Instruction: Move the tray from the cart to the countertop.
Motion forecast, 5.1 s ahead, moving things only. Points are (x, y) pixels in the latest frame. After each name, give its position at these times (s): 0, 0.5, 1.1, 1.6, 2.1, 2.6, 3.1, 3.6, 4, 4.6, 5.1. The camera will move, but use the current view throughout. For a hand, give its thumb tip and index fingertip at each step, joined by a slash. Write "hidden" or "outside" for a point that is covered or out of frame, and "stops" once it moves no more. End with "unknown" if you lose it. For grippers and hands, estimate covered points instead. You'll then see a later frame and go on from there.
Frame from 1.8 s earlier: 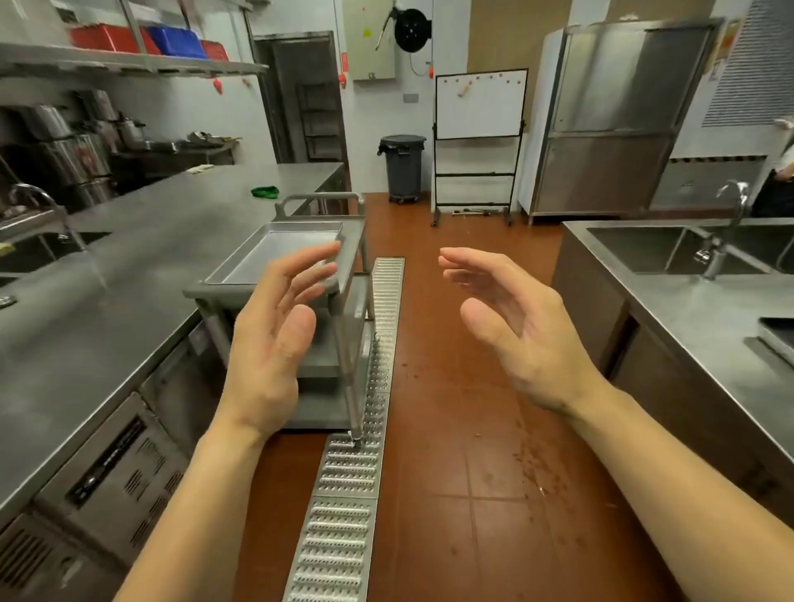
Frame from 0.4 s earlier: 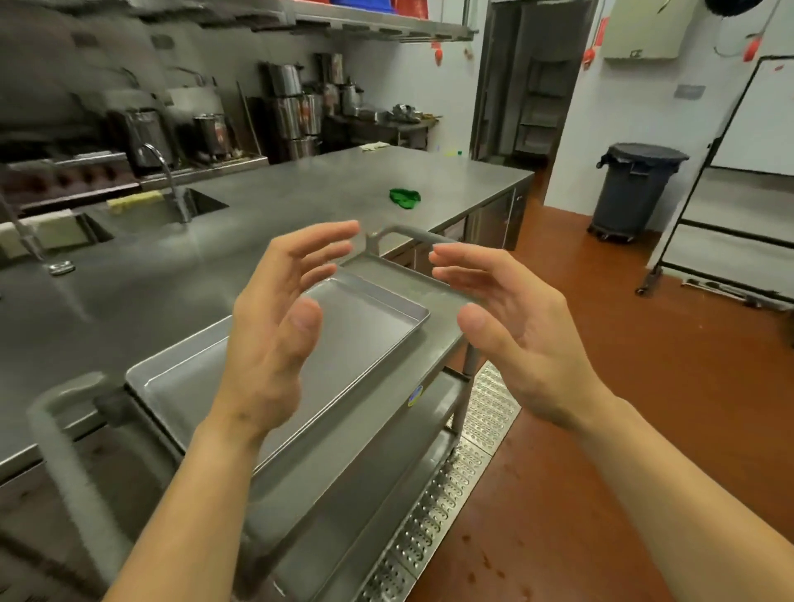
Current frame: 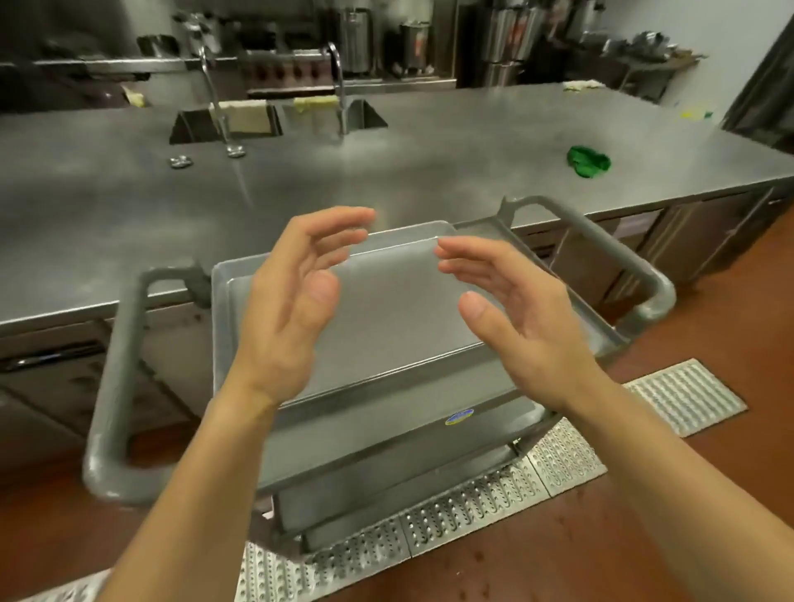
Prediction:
metal baking tray: (360, 313) (360, 313) (369, 305) (372, 236) (438, 141) (713, 132) outside outside (703, 79) (585, 83) (530, 100)
left hand: (338, 247)/(362, 209) (380, 285)/(380, 272) (401, 344)/(390, 347) (360, 199)/(308, 232) (433, 84)/(366, 118) (767, 83)/(680, 113) outside outside/(775, 85) (719, 59)/(695, 72) (584, 72)/(568, 83) (526, 99)/(515, 104)
right hand: (456, 289)/(445, 246) (418, 293)/(412, 281) (405, 361)/(406, 367) (389, 186)/(429, 202) (479, 82)/(531, 107) outside outside outside (733, 60)/(747, 73) (597, 70)/(610, 79) (538, 96)/(553, 101)

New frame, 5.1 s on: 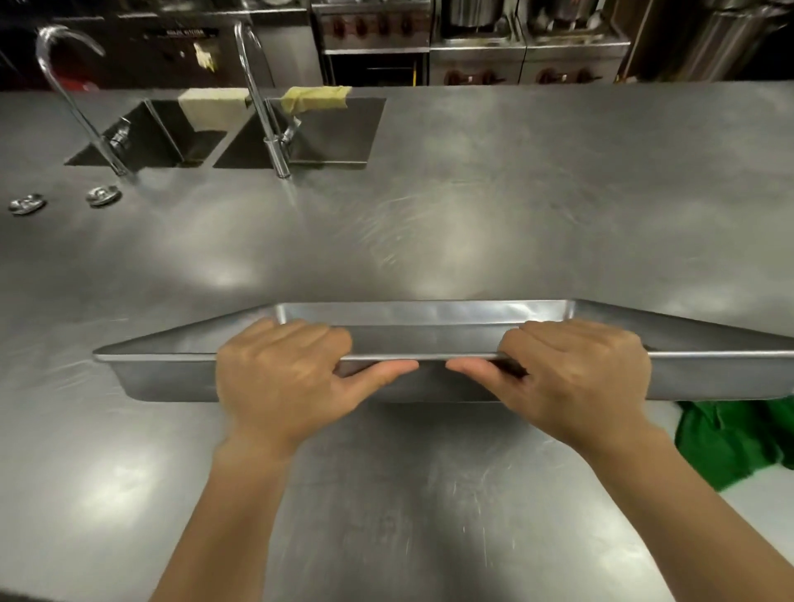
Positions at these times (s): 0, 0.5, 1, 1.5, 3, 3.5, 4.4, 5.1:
metal baking tray: (428, 345) (444, 311) (445, 327) (438, 328) stops
left hand: (407, 342)/(321, 375) (418, 359)/(353, 364) (422, 408)/(375, 416) (331, 210)/(330, 182) unknown
right hand: (455, 345)/(531, 367) (442, 357)/(491, 369) (443, 409)/(478, 412) (470, 261)/(484, 204) unknown

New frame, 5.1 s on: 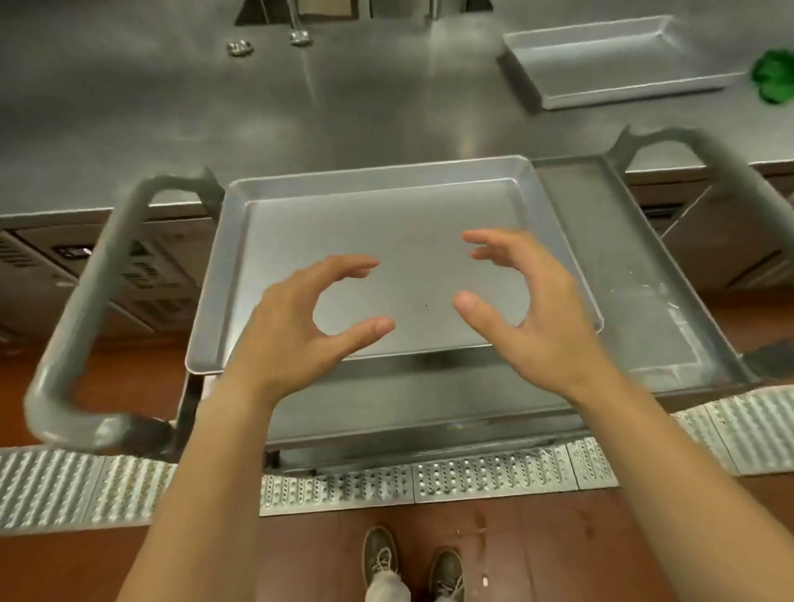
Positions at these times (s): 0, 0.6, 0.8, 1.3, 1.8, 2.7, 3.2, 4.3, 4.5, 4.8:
metal baking tray: (391, 261) (392, 261) (390, 221) outside outside outside outside outside outside outside
left hand: (396, 320)/(381, 265) (390, 350)/(370, 350) (381, 263)/(326, 277) outside unknown
right hand: (457, 294)/(461, 241) (433, 343)/(449, 348) (428, 255)/(467, 269) outside unknown

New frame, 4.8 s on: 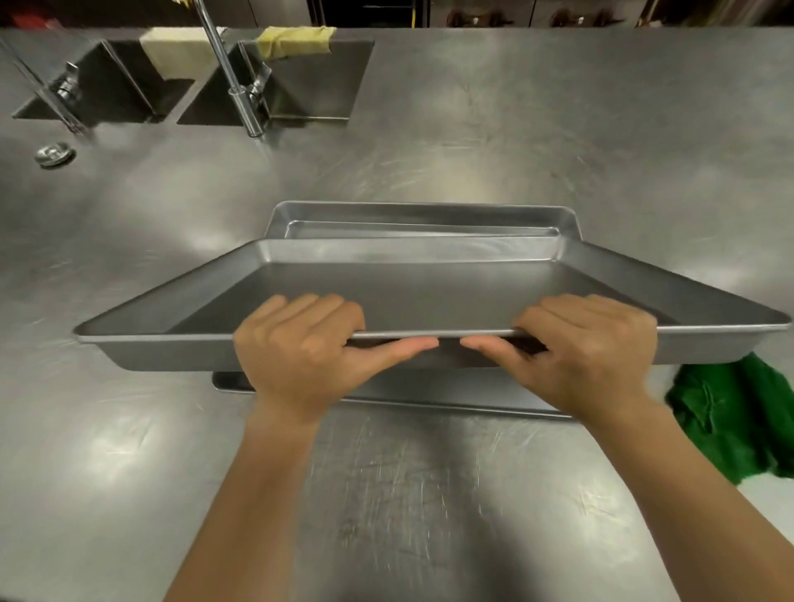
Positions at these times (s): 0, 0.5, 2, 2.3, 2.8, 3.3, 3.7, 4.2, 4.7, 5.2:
metal baking tray: (428, 302) (428, 306) (430, 265) (425, 274) (432, 310) (433, 305) (451, 318) stops
left hand: (430, 322)/(337, 345) (430, 325)/(331, 338) (400, 255)/(308, 262) (395, 284)/(313, 284) (399, 352)/(348, 365) (387, 347)/(369, 373) (375, 257)/(380, 234) unknown
right hand: (467, 323)/(530, 340) (471, 331)/(534, 350) (443, 268)/(506, 294) (424, 297)/(478, 319) (409, 393)/(447, 405) (424, 400)/(459, 403) (471, 304)/(487, 262) unknown

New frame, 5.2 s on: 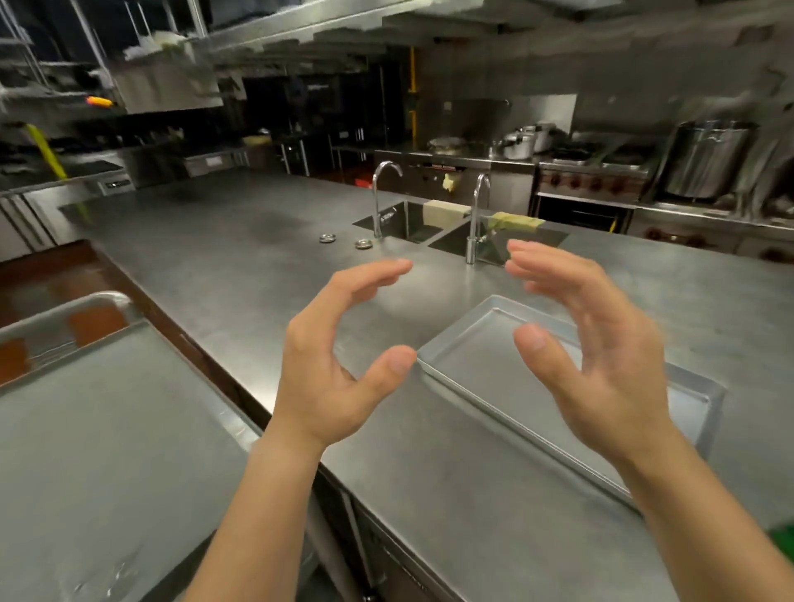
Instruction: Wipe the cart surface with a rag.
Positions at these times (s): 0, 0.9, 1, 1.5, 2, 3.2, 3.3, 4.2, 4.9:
green rag: (783, 541) (783, 541) (783, 541) outside outside outside outside outside (130, 516)
left hand: (409, 321)/(400, 259) outside outside outside outside unknown
right hand: (521, 310)/(514, 257) outside outside outside outside unknown

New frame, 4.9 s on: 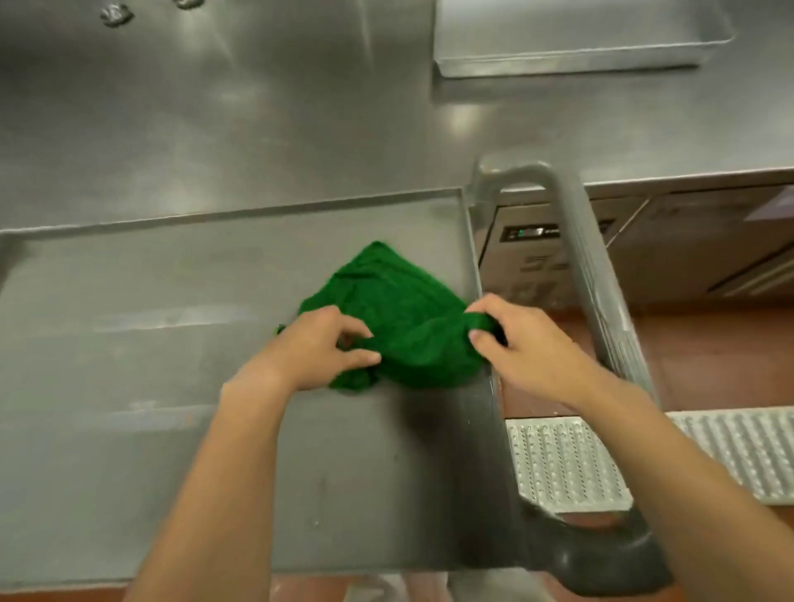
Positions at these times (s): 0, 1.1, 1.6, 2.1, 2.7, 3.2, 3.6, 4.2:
green rag: (395, 317) (412, 366) (423, 393) (434, 421) (351, 491) (211, 571) (22, 550) outside
left hand: (378, 362)/(372, 343) (428, 376)/(438, 338) (442, 386)/(459, 365) (456, 417)/(473, 387) (344, 474)/(370, 453) (196, 553)/(219, 530) (9, 538)/(26, 512) outside
right hand: (471, 336)/(459, 326) (425, 395)/(453, 350) (443, 426)/(469, 371) (459, 459)/(479, 404) (347, 537)/(374, 477) outside/(234, 538) (25, 586)/(35, 523) outside

